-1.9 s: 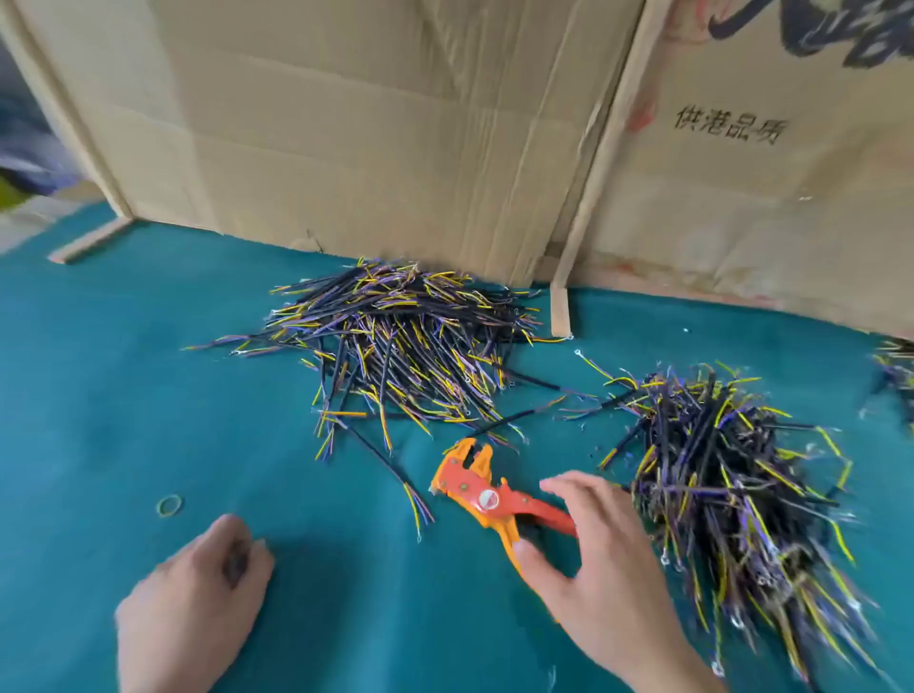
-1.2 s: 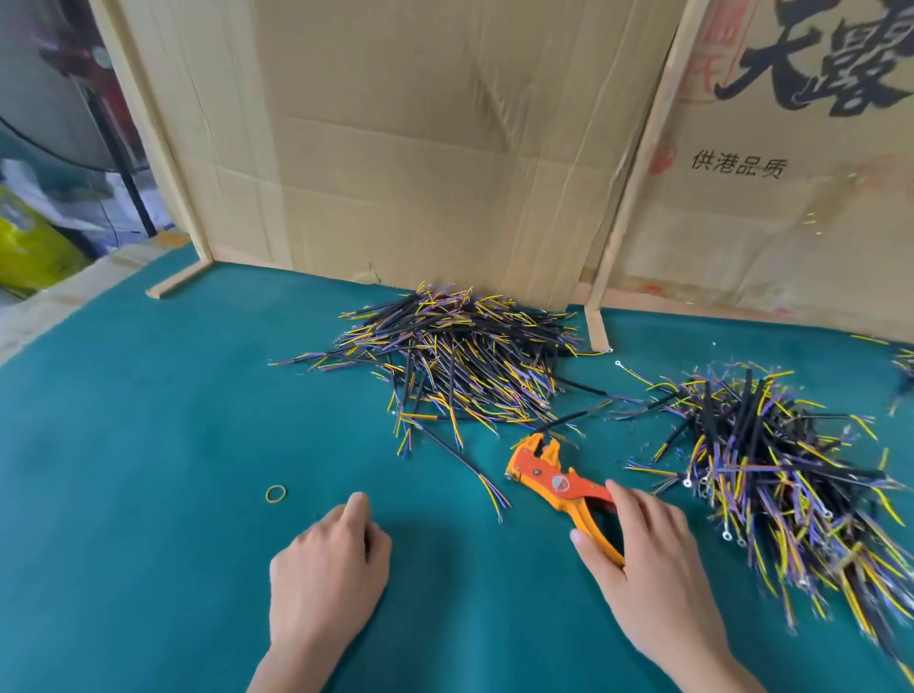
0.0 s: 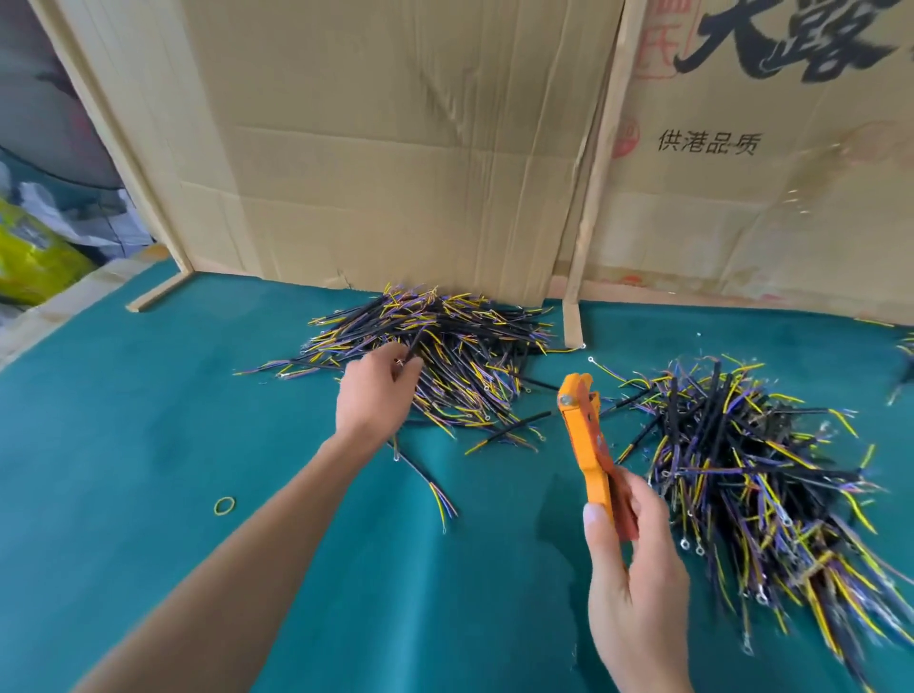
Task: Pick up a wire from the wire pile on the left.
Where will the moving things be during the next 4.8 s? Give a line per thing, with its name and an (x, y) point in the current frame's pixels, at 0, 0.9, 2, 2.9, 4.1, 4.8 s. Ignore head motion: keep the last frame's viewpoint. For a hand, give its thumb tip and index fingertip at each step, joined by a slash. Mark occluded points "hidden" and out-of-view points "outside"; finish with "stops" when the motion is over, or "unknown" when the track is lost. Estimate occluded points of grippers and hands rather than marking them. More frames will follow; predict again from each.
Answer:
orange and red wire stripper: (594, 450) (556, 389) (579, 383) (568, 385) (568, 384) (581, 420)
black wire with yellow and purple leads: (517, 424) (517, 424) (473, 381) hidden hidden hidden
black wire with yellow and purple leads: hidden hidden hidden (462, 372) (483, 368) (485, 477)
left hand: (413, 359)/(406, 378) (418, 452)/(407, 469) (456, 398)/(458, 403) (459, 374)/(465, 370) (492, 337)/(502, 317) (501, 478)/(519, 433)
right hand: (595, 505)/(606, 474) (556, 427)/(574, 413) (572, 427)/(591, 420) (565, 428)/(586, 419) (572, 435)/(575, 394) (546, 476)/(527, 426)

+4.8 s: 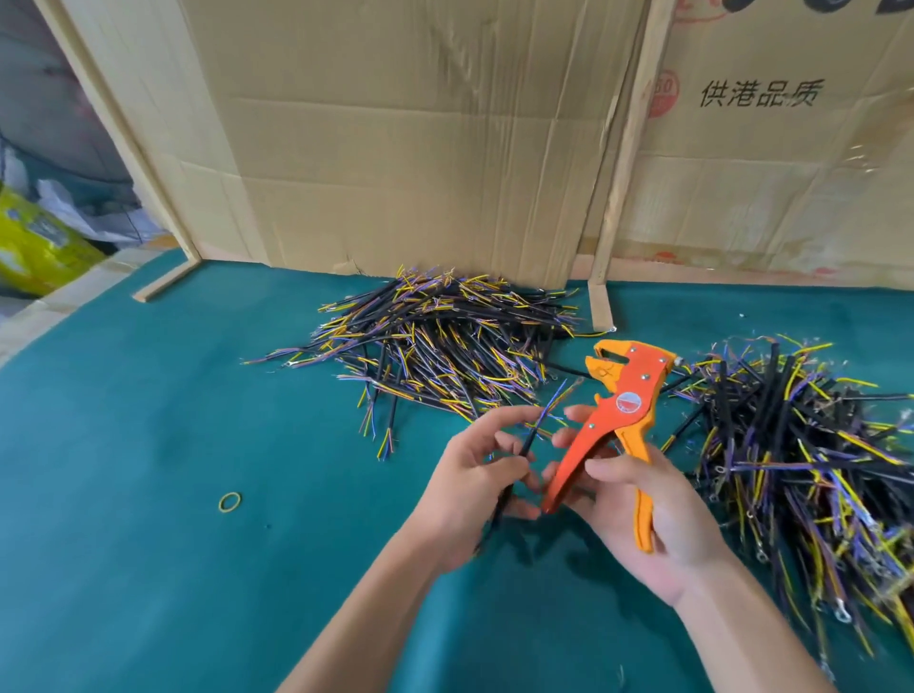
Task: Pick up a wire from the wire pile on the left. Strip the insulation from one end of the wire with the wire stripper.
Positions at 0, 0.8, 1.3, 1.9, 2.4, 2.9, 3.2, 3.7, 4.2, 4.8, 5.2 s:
orange and red wire stripper: (626, 409) (627, 419) (664, 409) (592, 432) (639, 410) (632, 409) (636, 409) (612, 393) (614, 387) (622, 393) (628, 401)
black wire with yellow and purple leads: (513, 473) (541, 499) (544, 427) (515, 380) (516, 422) (539, 436) (543, 436) (529, 420) (533, 424) (532, 444) (516, 430)
left hand: (530, 475)/(550, 424) (507, 445)/(488, 467) (560, 481)/(577, 414) (517, 334)/(530, 308) (531, 414)/(543, 391) (557, 424)/(571, 404) (564, 409)/(567, 409) (532, 397)/(551, 389) (538, 380)/(542, 404) (548, 405)/(556, 411) (520, 390)/(533, 394)
right hand: (586, 474)/(559, 417) (606, 462)/(559, 429) (667, 446)/(590, 393) (607, 494)/(522, 455) (618, 452)/(570, 411) (608, 450)/(567, 404) (611, 445)/(566, 404) (589, 428)/(546, 394) (599, 419)/(548, 393) (602, 440)/(563, 402) (594, 434)/(568, 409)

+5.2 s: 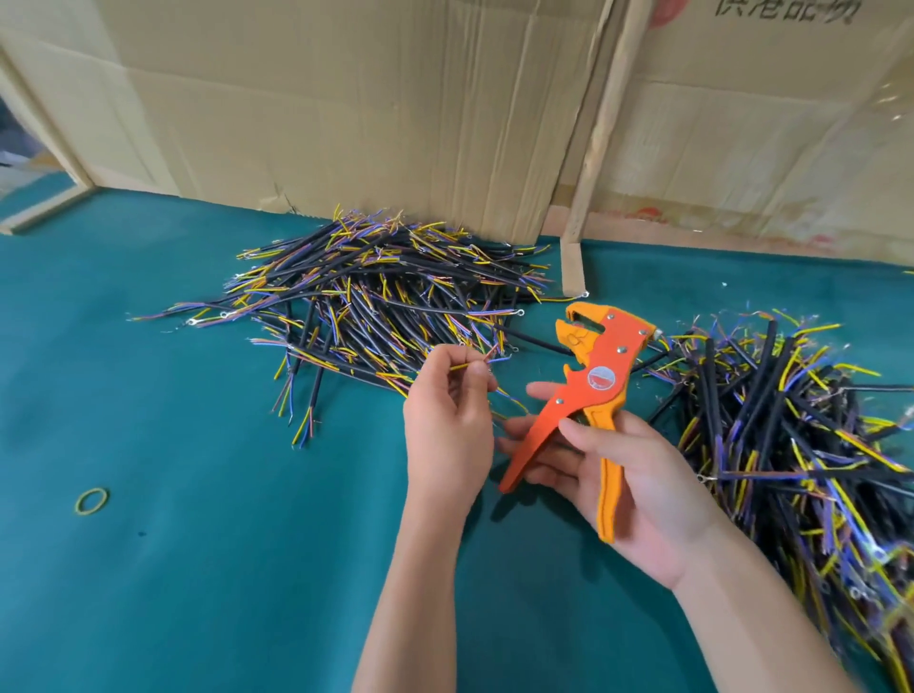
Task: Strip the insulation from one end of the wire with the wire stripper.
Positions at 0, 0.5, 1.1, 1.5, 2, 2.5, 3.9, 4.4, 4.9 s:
orange and red wire stripper: (598, 386) (554, 409) (556, 410) (560, 409) (564, 410) (565, 410) (560, 415) (566, 414) (574, 404)
left hand: (470, 366)/(485, 372) (460, 357)/(476, 362) (467, 361)/(482, 365) (469, 359)/(484, 363) (472, 361)/(488, 365) (473, 363)/(488, 364) (479, 377)/(493, 368) (483, 371)/(494, 363) (489, 372)/(487, 361)
right hand: (555, 425)/(526, 392) (508, 478)/(501, 453) (502, 486)/(504, 454) (505, 485)/(511, 451) (505, 484)/(514, 453) (505, 489)/(517, 458) (510, 494)/(508, 458) (512, 485)/(521, 462) (503, 474)/(553, 467)

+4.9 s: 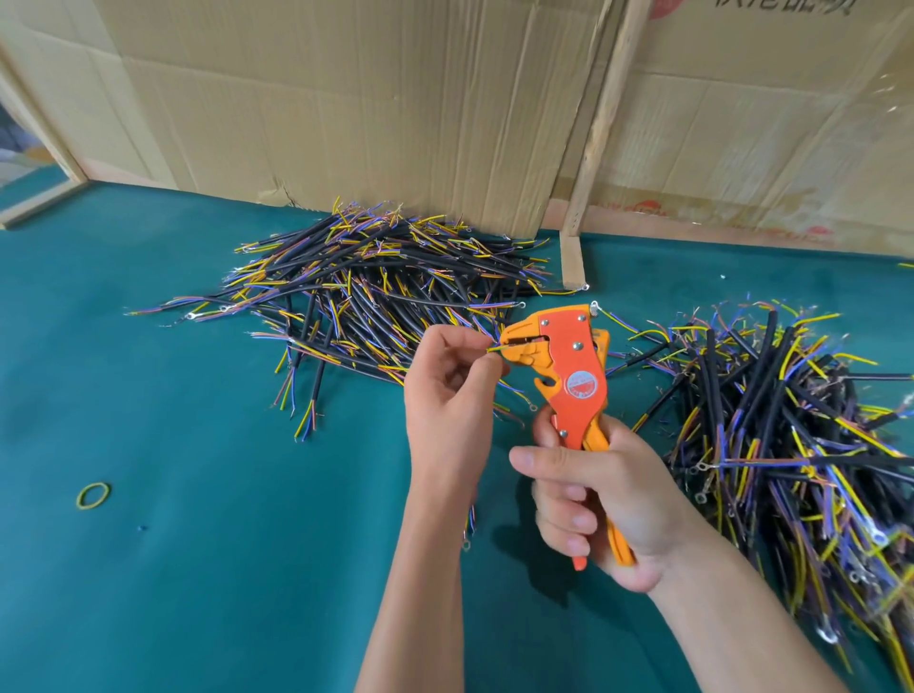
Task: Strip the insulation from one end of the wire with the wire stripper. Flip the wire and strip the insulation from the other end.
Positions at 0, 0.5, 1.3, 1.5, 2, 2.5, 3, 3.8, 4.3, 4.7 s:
orange and red wire stripper: (580, 393) (603, 385) (605, 390) (606, 389) (626, 381) (637, 377) (641, 370) (626, 374) (615, 376) (591, 393)
black wire with yellow and purple leads: hidden hidden hidden (454, 305) (530, 298) (519, 431) (503, 439) (498, 422) (486, 401) (462, 401)
left hand: (493, 363)/(491, 352) (496, 355)/(496, 349) (601, 291)/(607, 281) (442, 315)/(458, 297) (521, 305)/(556, 291) (512, 439)/(536, 418) (508, 461)/(521, 407) (533, 374)/(537, 386) (525, 349)/(527, 376) (503, 355)/(503, 362)
right hand: (509, 463)/(559, 456) (542, 444)/(523, 404) (560, 446)/(533, 393) (558, 433)/(527, 398) (576, 424)/(543, 381) (605, 422)/(542, 373) (604, 414)/(546, 363) (583, 415)/(537, 359) (579, 417)/(533, 370) (551, 452)/(520, 408)

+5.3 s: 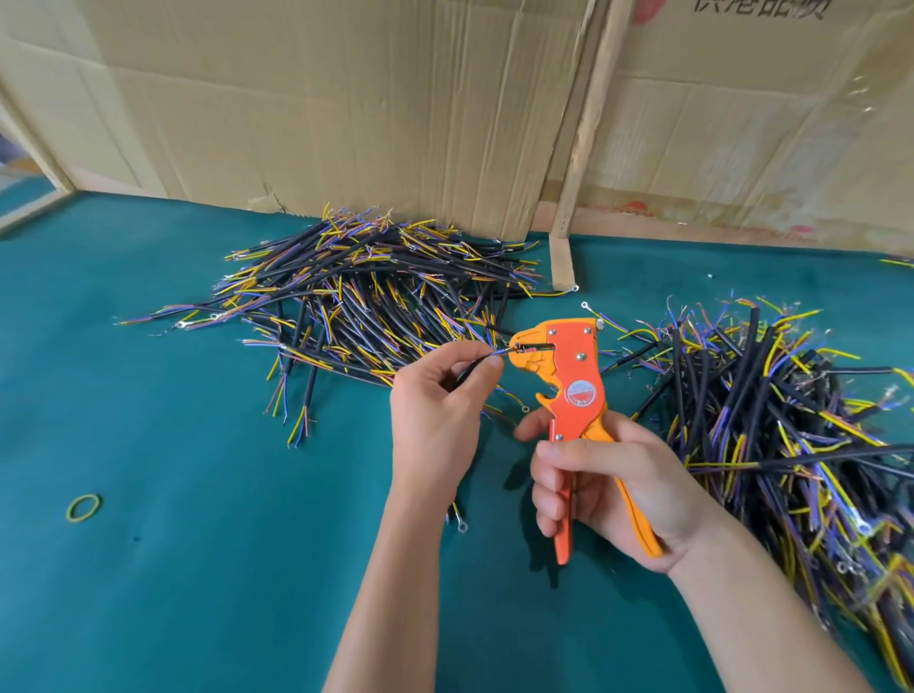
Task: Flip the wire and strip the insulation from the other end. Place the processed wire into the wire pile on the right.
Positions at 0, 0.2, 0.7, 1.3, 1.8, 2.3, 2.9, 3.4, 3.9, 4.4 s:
orange and red wire stripper: (580, 402) (583, 401) (585, 396) (563, 408) (574, 403) (591, 390) (589, 391) (628, 382) (645, 366) (662, 362)
black wire with yellow and purple leads: hidden hidden hidden hidden hidden hidden hidden (410, 287) (520, 410) (539, 429)
left hand: (493, 358)/(497, 365) (495, 357)/(500, 364) (481, 354)/(491, 353) (481, 364)/(497, 355) (487, 361)/(501, 353) (467, 354)/(488, 335) (526, 265)/(515, 258) (421, 311)/(415, 334) (528, 403)/(529, 401) (562, 394)/(557, 390)
right hand: (534, 457)/(513, 441) (527, 440)/(545, 447) (548, 454)/(528, 430) (533, 479)/(509, 448) (522, 438)/(538, 450) (543, 431)/(530, 415) (541, 469)/(519, 409) (585, 413)/(557, 385) (603, 416)/(552, 365) (613, 413)/(563, 353)

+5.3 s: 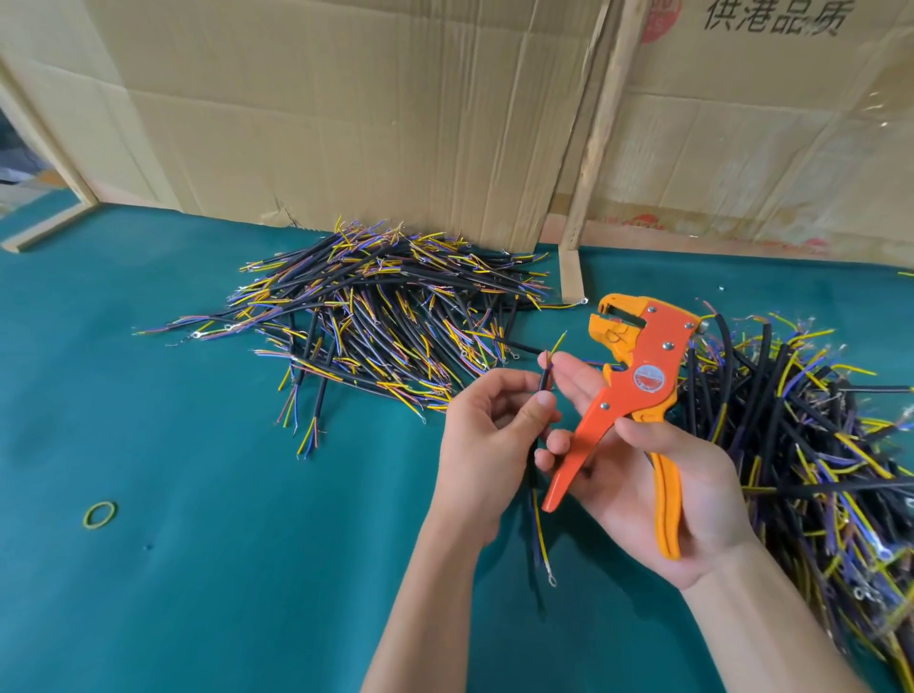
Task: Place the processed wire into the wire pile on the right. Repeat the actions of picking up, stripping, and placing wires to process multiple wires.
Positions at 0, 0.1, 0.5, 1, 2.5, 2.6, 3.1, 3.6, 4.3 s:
orange and red wire stripper: (644, 387) (641, 387) (630, 387) (624, 397) (613, 401) (617, 398) (621, 395) (615, 399) (588, 422)
black wire with yellow and purple leads: (536, 443) (536, 444) (517, 450) (505, 460) (506, 452) (508, 452) (509, 448) (499, 450) (469, 432)
left hand: (547, 397)/(547, 393) (547, 398)/(546, 395) (544, 397)/(540, 353) (525, 383)/(556, 365) (519, 392)/(507, 403) (520, 397)/(507, 405) (538, 396)/(548, 363) (521, 396)/(512, 397) (495, 381)/(492, 381)
right hand: (618, 426)/(548, 365) (615, 427)/(544, 364) (602, 431)/(538, 373) (594, 440)/(528, 393) (576, 446)/(536, 393) (581, 443)/(536, 392) (579, 440)/(538, 385) (573, 436)/(535, 384) (554, 449)/(514, 437)

